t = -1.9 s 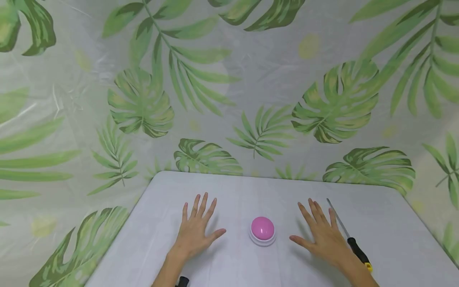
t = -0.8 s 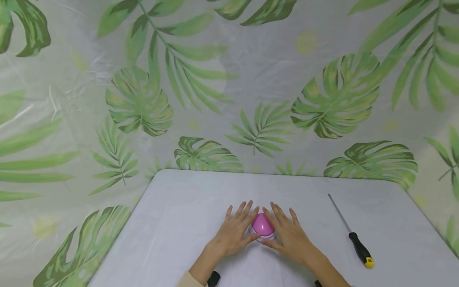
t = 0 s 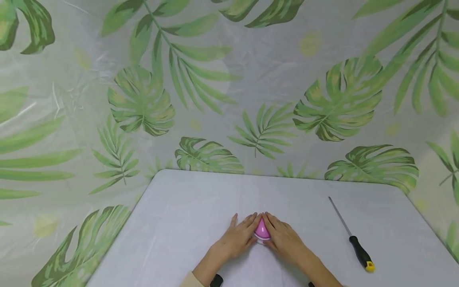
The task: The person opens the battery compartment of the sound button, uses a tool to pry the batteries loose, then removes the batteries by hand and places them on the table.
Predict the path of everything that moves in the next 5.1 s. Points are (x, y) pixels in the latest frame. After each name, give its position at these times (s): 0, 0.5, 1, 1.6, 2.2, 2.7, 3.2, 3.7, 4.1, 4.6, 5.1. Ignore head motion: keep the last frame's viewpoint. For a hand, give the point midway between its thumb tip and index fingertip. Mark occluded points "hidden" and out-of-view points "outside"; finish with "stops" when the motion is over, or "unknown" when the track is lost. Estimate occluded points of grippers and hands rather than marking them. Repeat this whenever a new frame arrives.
pink and white sound button: (263, 230) (264, 229) (265, 219) (263, 214) (264, 215) (267, 224) (264, 217) (264, 215) (267, 217) (261, 214) (265, 222)
white battery cover: hidden hidden hidden hidden hidden (268, 216) (264, 209) (262, 207) (265, 209) (254, 210) (257, 219)
left hand: (261, 225) (264, 224) (264, 217) (264, 211) (264, 210) (263, 210) (257, 204) (258, 206) (265, 215) (262, 212) (266, 220)
right hand: (265, 226) (267, 223) (269, 213) (270, 211) (271, 210) (275, 209) (275, 207) (268, 217) (272, 218) (269, 215) (272, 220)

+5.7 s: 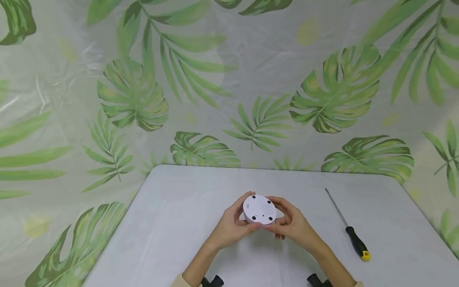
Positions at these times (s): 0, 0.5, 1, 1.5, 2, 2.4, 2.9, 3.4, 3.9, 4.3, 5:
white battery cover: (252, 209) (255, 206) (255, 211) (257, 214) (258, 213) (258, 214) (259, 215) (259, 216) (259, 216) (257, 217) (253, 211)

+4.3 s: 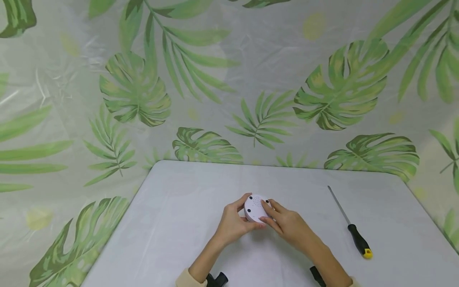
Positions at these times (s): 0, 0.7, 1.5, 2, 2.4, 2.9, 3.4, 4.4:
white battery cover: (259, 214) (255, 208) (254, 210) (253, 214) (253, 215) (280, 208) (314, 190) (319, 189)
right hand: (264, 209) (263, 208) (262, 211) (261, 214) (261, 218) (277, 207) (318, 191) (348, 201)

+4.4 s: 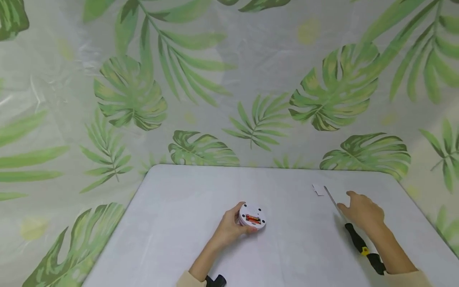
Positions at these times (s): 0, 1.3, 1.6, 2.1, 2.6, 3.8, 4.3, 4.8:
black and yellow screwdriver: (349, 226) (321, 206) (316, 215) (310, 213) (307, 208) (312, 226) stops
right hand: (345, 200) (332, 207) (325, 214) (318, 212) (313, 207) (317, 225) stops

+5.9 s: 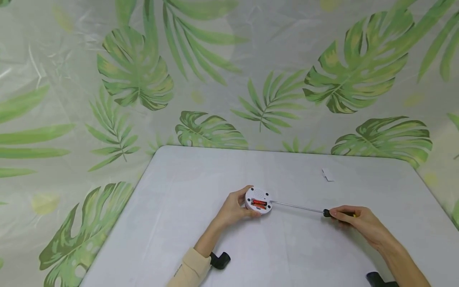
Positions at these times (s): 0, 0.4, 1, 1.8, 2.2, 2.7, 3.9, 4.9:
black and yellow screwdriver: (326, 213) (325, 212) (321, 206) (320, 208) (320, 214) (320, 216) (331, 215) (375, 197)
right hand: (331, 212) (332, 209) (326, 202) (326, 206) (327, 212) (326, 215) (337, 215) (381, 201)

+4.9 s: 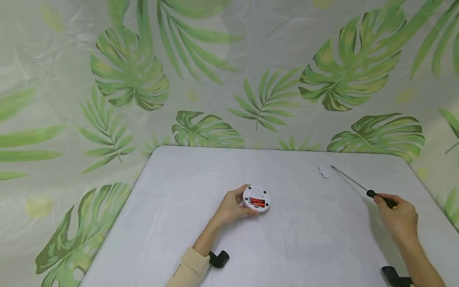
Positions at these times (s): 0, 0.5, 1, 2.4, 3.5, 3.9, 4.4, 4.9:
black and yellow screwdriver: (370, 193) (362, 201) (357, 206) (357, 209) stops
red battery: (257, 201) (257, 201) hidden (256, 201) (260, 205) (260, 205) (261, 206) (273, 205)
right hand: (376, 197) (368, 204) (363, 211) (356, 203) (276, 202) (268, 205) (267, 206) (278, 205)

